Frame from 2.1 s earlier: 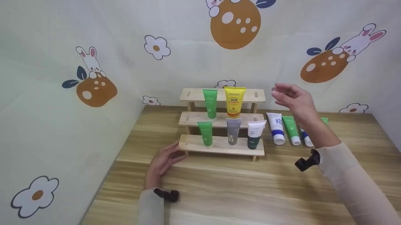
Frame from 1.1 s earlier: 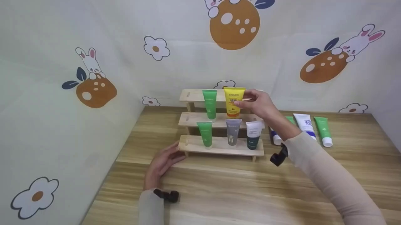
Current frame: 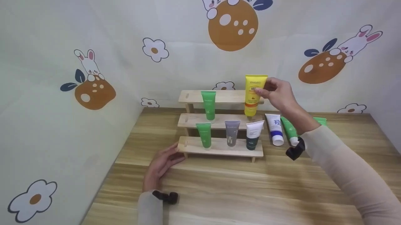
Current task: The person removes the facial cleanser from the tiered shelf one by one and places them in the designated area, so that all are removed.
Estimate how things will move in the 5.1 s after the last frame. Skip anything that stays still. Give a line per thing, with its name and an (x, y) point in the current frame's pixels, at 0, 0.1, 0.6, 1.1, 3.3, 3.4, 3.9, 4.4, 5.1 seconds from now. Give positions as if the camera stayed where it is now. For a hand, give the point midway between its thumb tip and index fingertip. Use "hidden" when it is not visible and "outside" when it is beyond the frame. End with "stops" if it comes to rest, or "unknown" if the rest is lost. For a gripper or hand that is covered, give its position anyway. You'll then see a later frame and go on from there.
yellow cleanser tube: (253, 95) (259, 91) (290, 82) (315, 89) (336, 130) stops
right hand: (254, 87) (260, 83) (291, 74) (316, 80) (342, 120) (340, 122) (341, 118) (310, 101) (265, 96)

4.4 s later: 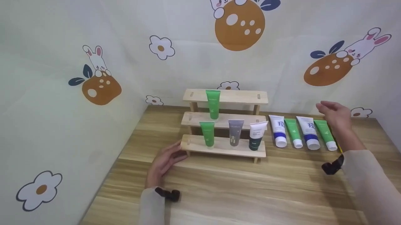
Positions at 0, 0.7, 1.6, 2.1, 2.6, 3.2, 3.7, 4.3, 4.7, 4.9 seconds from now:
green tube with white cap: (214, 104) (214, 104) (214, 104) (214, 104) (214, 105) (215, 104) (229, 92) (258, 87) (273, 90) (283, 95)
right hand: (314, 103) (269, 96) (235, 98) (220, 97) (214, 97) (215, 98) (230, 86) (262, 83) (279, 84) (289, 88)

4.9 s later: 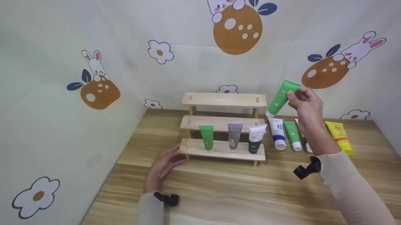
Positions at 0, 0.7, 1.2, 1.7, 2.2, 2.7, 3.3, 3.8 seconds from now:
green tube with white cap: (281, 98) (291, 119) (288, 136) (283, 152) (283, 160) (284, 164) (284, 167) (286, 168)
right hand: (287, 91) (296, 112) (291, 126) (281, 140) (281, 146) (282, 153) (282, 154) (286, 149)

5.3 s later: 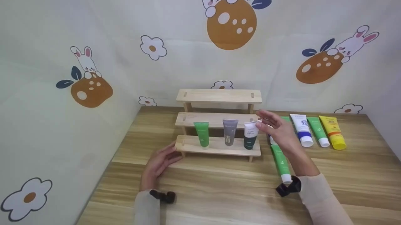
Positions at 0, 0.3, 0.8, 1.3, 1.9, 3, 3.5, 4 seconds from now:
white and dark green tube: (251, 135) (251, 135) (250, 134) (254, 133) (262, 134) (299, 141) (303, 152) (299, 160)
right hand: (255, 119) (251, 121) (251, 125) (257, 125) (264, 123) (300, 127) (301, 138) (296, 147)

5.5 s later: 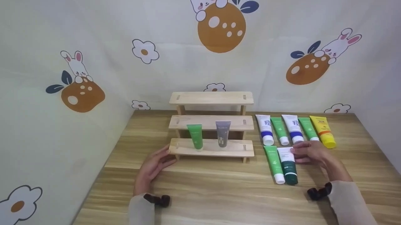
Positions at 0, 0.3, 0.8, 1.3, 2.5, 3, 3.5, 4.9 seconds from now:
gray cleanser tube: (222, 134) (222, 134) (222, 134) (222, 134) (222, 134) (223, 134) (226, 136) (294, 145)
right hand: (289, 150) (292, 145) (281, 129) (263, 131) (228, 130) (222, 132) (226, 133) (294, 135)

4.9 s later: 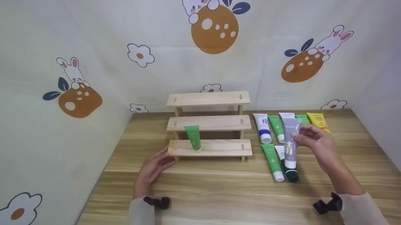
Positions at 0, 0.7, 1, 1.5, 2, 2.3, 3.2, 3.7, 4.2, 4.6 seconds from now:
gray cleanser tube: (291, 142) (306, 153) (307, 157) (304, 162) (305, 164) (303, 164) stops
right hand: (290, 132) (305, 142) (305, 146) (299, 153) (302, 154) (302, 153) (290, 141) (265, 139) (240, 139) (221, 142)

